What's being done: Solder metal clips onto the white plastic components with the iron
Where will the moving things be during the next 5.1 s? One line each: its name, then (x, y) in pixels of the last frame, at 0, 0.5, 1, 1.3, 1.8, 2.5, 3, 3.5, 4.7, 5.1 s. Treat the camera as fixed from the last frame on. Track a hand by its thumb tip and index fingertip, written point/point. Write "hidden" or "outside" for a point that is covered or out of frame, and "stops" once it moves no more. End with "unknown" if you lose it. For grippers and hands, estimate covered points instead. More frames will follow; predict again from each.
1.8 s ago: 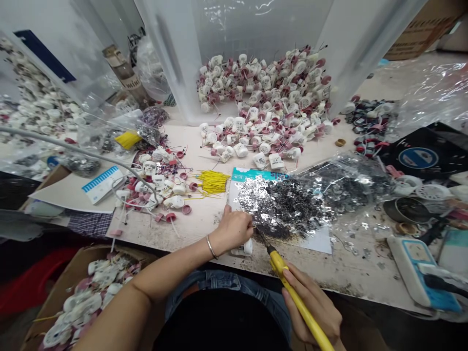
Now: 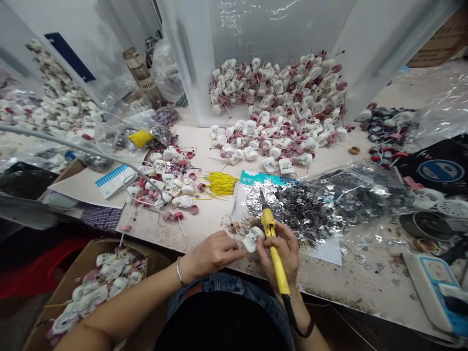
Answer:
yellow soldering iron: (276, 250) (278, 246) (273, 255) (288, 269) (295, 312) (294, 312) (297, 284) (285, 263) (306, 266) (295, 246)
white plastic component with wires: (252, 239) (254, 235) (253, 231) (250, 233) (251, 235) (252, 234) (250, 235) (126, 264) hidden hidden
white plastic component with wires: (236, 156) (236, 156) (236, 156) (236, 156) (236, 156) (236, 156) (236, 156) (236, 156) (256, 224) (259, 240)
short yellow wire: (247, 256) (250, 254) (253, 237) hidden hidden hidden hidden hidden hidden hidden
left hand: (239, 254)/(248, 255) (247, 252)/(252, 251) (249, 239)/(253, 242) (243, 240)/(247, 242) (242, 242)/(248, 247) (243, 242)/(248, 250) (250, 251)/(250, 227) (145, 257)/(141, 245) (256, 234)/(247, 232) (237, 208)/(251, 240)
right hand: (262, 239)/(264, 245) (264, 234)/(267, 240) (261, 241)/(260, 247) (273, 256)/(277, 253) (295, 315)/(286, 293) (294, 310)/(284, 292) (279, 273)/(299, 254) (271, 258)/(282, 237) (277, 244)/(288, 256) (269, 235)/(282, 243)

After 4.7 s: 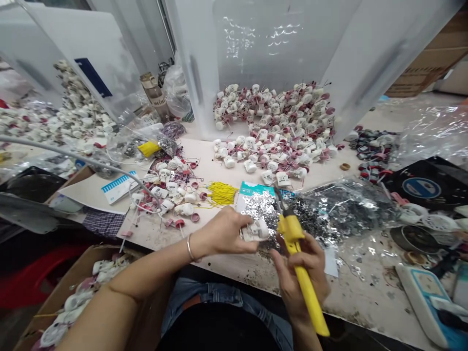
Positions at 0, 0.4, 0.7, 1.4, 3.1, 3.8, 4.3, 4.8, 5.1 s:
yellow soldering iron: (302, 271) (291, 254) (270, 254) (288, 270) (305, 293) (286, 278) (290, 290) (286, 288) (286, 287)
white plastic component with wires: (255, 231) (258, 247) (250, 245) (253, 245) (253, 243) (251, 250) (248, 255) stops
left hand: (255, 241)/(247, 239) (238, 215)/(250, 247) (233, 229)/(232, 244) (241, 252)/(243, 255) (250, 254)/(250, 243) (241, 230)/(241, 237) stops
right hand: (275, 251)/(285, 262) (268, 243)/(280, 251) (261, 246)/(261, 251) (274, 259)/(279, 253) (286, 279)/(293, 271) (272, 266)/(273, 251) (279, 282)/(273, 261) stops

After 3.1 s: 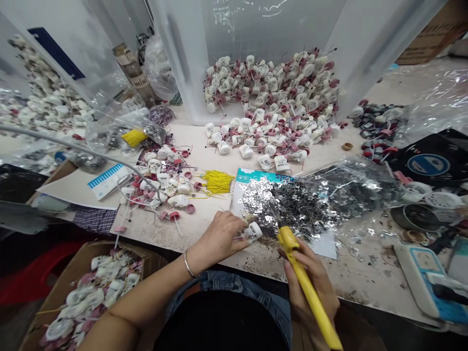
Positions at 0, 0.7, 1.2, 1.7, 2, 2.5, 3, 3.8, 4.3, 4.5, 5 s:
yellow soldering iron: (304, 280) (284, 265) (288, 277) (285, 275) (285, 275) (267, 256) (301, 269) (355, 324) (342, 325) (338, 316) (342, 322)
white plastic component with wires: (251, 232) (248, 239) (246, 243) (245, 242) (245, 242) (246, 243) (260, 248) hidden hidden hidden hidden
short yellow wire: hidden hidden hidden hidden hidden hidden (221, 189) (289, 230) hidden hidden hidden
left hand: (248, 242)/(248, 232) (239, 219)/(238, 226) (238, 218)/(236, 225) (237, 218)/(235, 224) (238, 217)/(236, 223) (239, 219)/(238, 224) (223, 197)/(223, 201) (282, 228)/(279, 234) (273, 234)/(269, 235) (278, 229)/(272, 234) (278, 236)/(274, 241)
right hand: (285, 266)/(292, 259) (271, 254)/(271, 240) (278, 269)/(272, 250) (276, 268)/(268, 250) (277, 268)/(269, 249) (257, 248)/(258, 250) (286, 252)/(286, 258) (336, 304)/(364, 299) (326, 313)/(353, 302) (325, 307)/(355, 296) (333, 319)/(355, 311)

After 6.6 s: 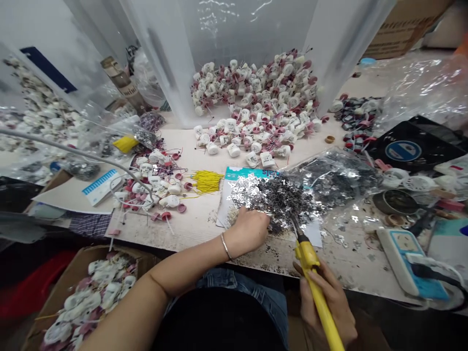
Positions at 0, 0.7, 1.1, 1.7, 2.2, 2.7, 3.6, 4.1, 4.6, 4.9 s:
yellow soldering iron: (317, 291) (263, 252) (264, 243) (254, 234) (246, 233) (236, 247) (258, 293) (253, 295) (261, 266) (241, 248)
white plastic component with wires: hidden (241, 238) (237, 236) (232, 228) (228, 226) (218, 223) (225, 232) stops
left hand: (264, 230)/(264, 235) (219, 245)/(227, 242) (220, 249)/(229, 245) (222, 248)/(228, 244) (224, 234)/(224, 235) (222, 236)/(227, 238) (218, 238)/(220, 245) (216, 238)/(217, 248) (217, 238)/(218, 246) (222, 242)/(222, 239)
right hand: (299, 277)/(307, 275) (248, 239)/(250, 242) (244, 231)/(252, 236) (239, 227)/(246, 230) (233, 230)/(237, 230) (229, 238)/(227, 243) (260, 294)/(248, 278) (256, 296)/(241, 281) (243, 251)/(242, 255) (231, 240)/(231, 243)

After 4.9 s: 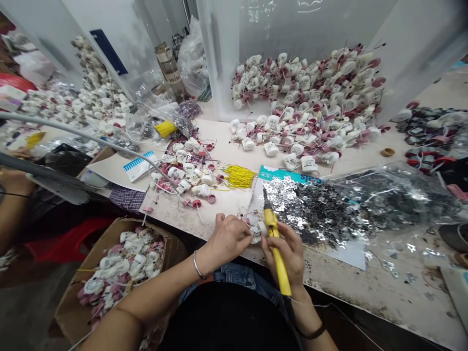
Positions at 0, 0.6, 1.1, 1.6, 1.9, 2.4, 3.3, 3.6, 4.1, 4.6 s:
yellow soldering iron: (277, 250) (284, 250) (322, 270) (322, 273) (339, 281) (300, 247) (304, 249) (285, 241) (304, 261) (293, 244)
white plastic component with wires: (291, 162) (291, 162) (290, 156) (294, 145) (285, 118) (282, 230) (275, 234) (271, 227) stops
left hand: (253, 239)/(252, 236) (172, 243)/(165, 250) (295, 164)/(289, 160) (299, 149)/(292, 143) (296, 126)/(286, 116) (274, 240)/(278, 227) (254, 242)/(257, 235) (249, 211)/(248, 221) (239, 238)/(240, 241) (263, 233)/(266, 237)
right hand: (265, 239)/(266, 242) (268, 237)/(271, 245) (306, 255)/(308, 265) (305, 255)/(308, 266) (319, 260)/(324, 276) (283, 235)/(290, 241) (285, 235)/(290, 242) (279, 234)/(277, 233) (280, 243)/(287, 250) (270, 237)/(282, 241)

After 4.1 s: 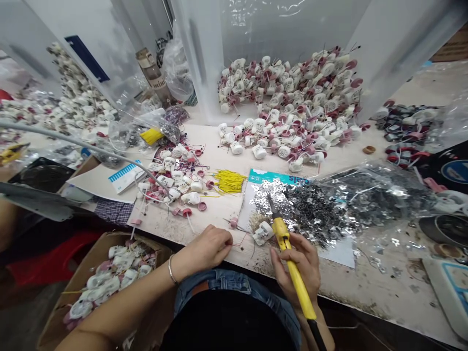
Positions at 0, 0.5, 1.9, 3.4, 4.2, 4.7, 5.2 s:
yellow soldering iron: (293, 267) (283, 250) (314, 311) (300, 269) (309, 276) (302, 276) (289, 256)
left hand: (230, 247)/(232, 250) (253, 240)/(256, 244) (256, 240)/(257, 245) (257, 212)/(256, 214) (252, 214)/(252, 217) stops
right hand: (271, 250)/(277, 257) (260, 245)/(271, 247) (314, 314)/(306, 292) (282, 254)/(286, 254) (292, 264)/(293, 249) (290, 265)/(288, 246) (274, 244)/(274, 245)

